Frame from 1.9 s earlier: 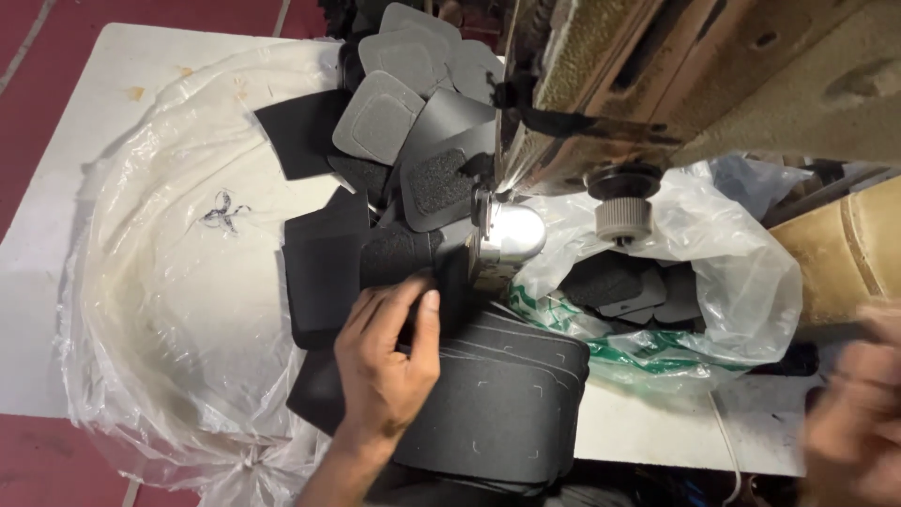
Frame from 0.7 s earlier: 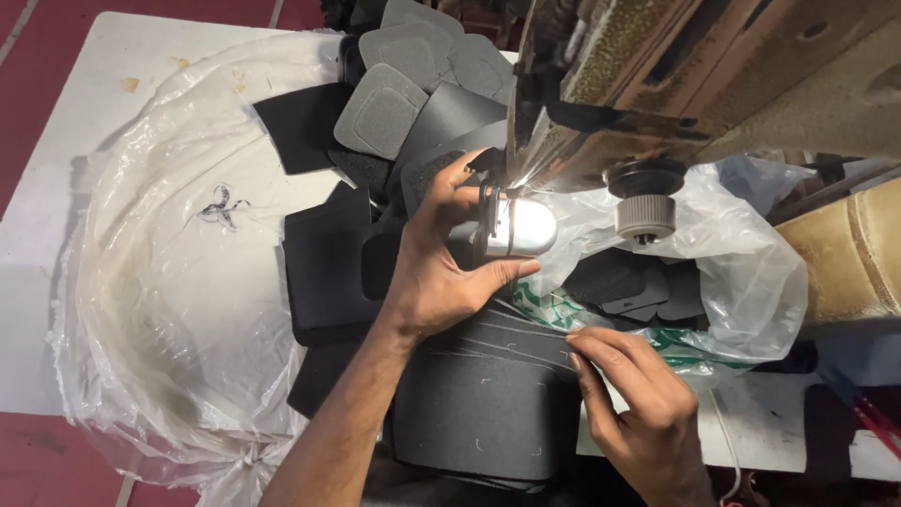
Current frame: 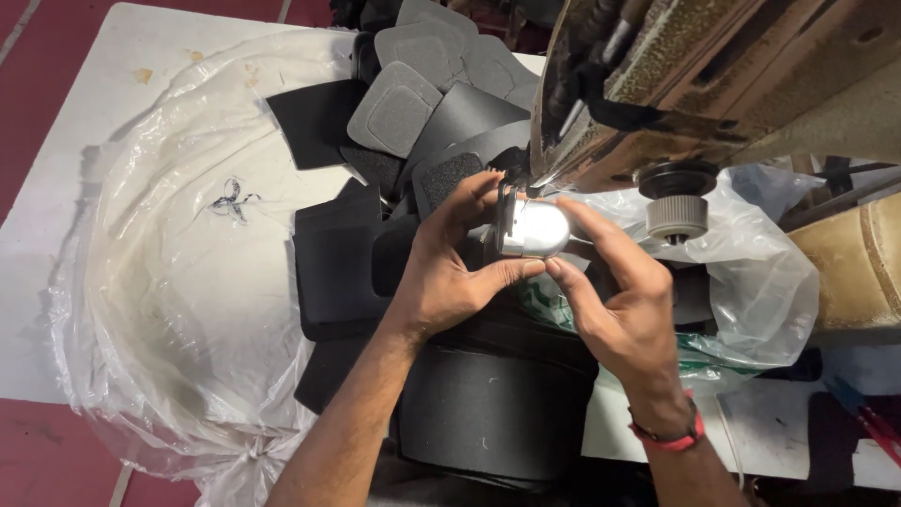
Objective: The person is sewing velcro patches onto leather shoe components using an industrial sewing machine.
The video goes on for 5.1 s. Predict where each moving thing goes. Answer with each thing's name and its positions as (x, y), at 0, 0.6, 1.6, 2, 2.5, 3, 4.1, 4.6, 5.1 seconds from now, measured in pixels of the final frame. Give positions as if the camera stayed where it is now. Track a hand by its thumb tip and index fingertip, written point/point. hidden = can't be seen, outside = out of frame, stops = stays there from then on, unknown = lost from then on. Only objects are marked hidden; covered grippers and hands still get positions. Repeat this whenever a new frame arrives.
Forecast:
left hand: (535, 278)/(505, 181) (547, 266)/(510, 176) (545, 268)/(510, 181) (539, 275)/(524, 192) (526, 272)/(517, 190) (528, 270)/(514, 186) (530, 267)/(515, 186) stops
right hand: (550, 270)/(560, 206) (553, 260)/(561, 200) (556, 260)/(556, 201) (548, 264)/(557, 197) (534, 269)/(539, 203) (539, 268)/(541, 200) (537, 265)/(542, 196) (536, 265)/(545, 197) (546, 272)/(559, 204)

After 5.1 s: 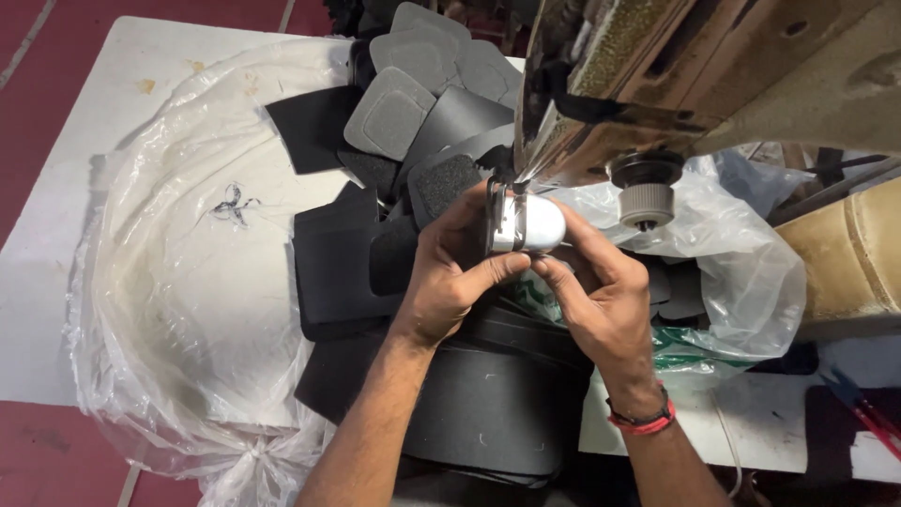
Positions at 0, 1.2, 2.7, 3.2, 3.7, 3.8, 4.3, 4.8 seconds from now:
silver domed bobbin cover: (543, 224) (539, 226) (540, 227) (540, 228) (538, 226) (536, 228) (526, 228) (525, 227)
right hand: (536, 271)/(548, 204) (537, 268)/(542, 203) (542, 267)/(547, 201) (536, 267)/(545, 203) (535, 268)/(545, 203) (533, 269)/(542, 205) (533, 270)/(534, 195) (522, 269)/(532, 196)

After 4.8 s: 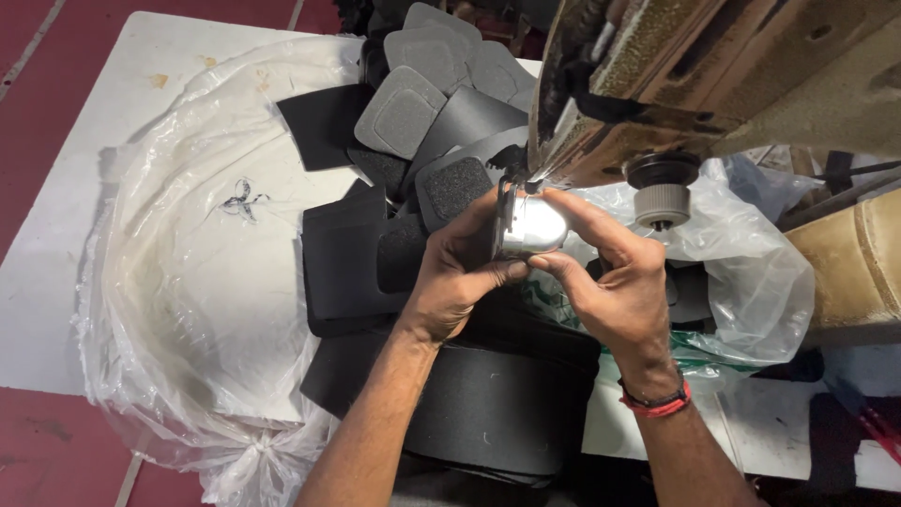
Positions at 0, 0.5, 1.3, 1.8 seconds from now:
left hand: (526, 274)/(516, 193) (529, 273)/(519, 193) (555, 352)/(557, 336) unknown
right hand: (536, 267)/(548, 195) (538, 266)/(550, 194) (545, 351)/(552, 321) (485, 373)/(479, 349)

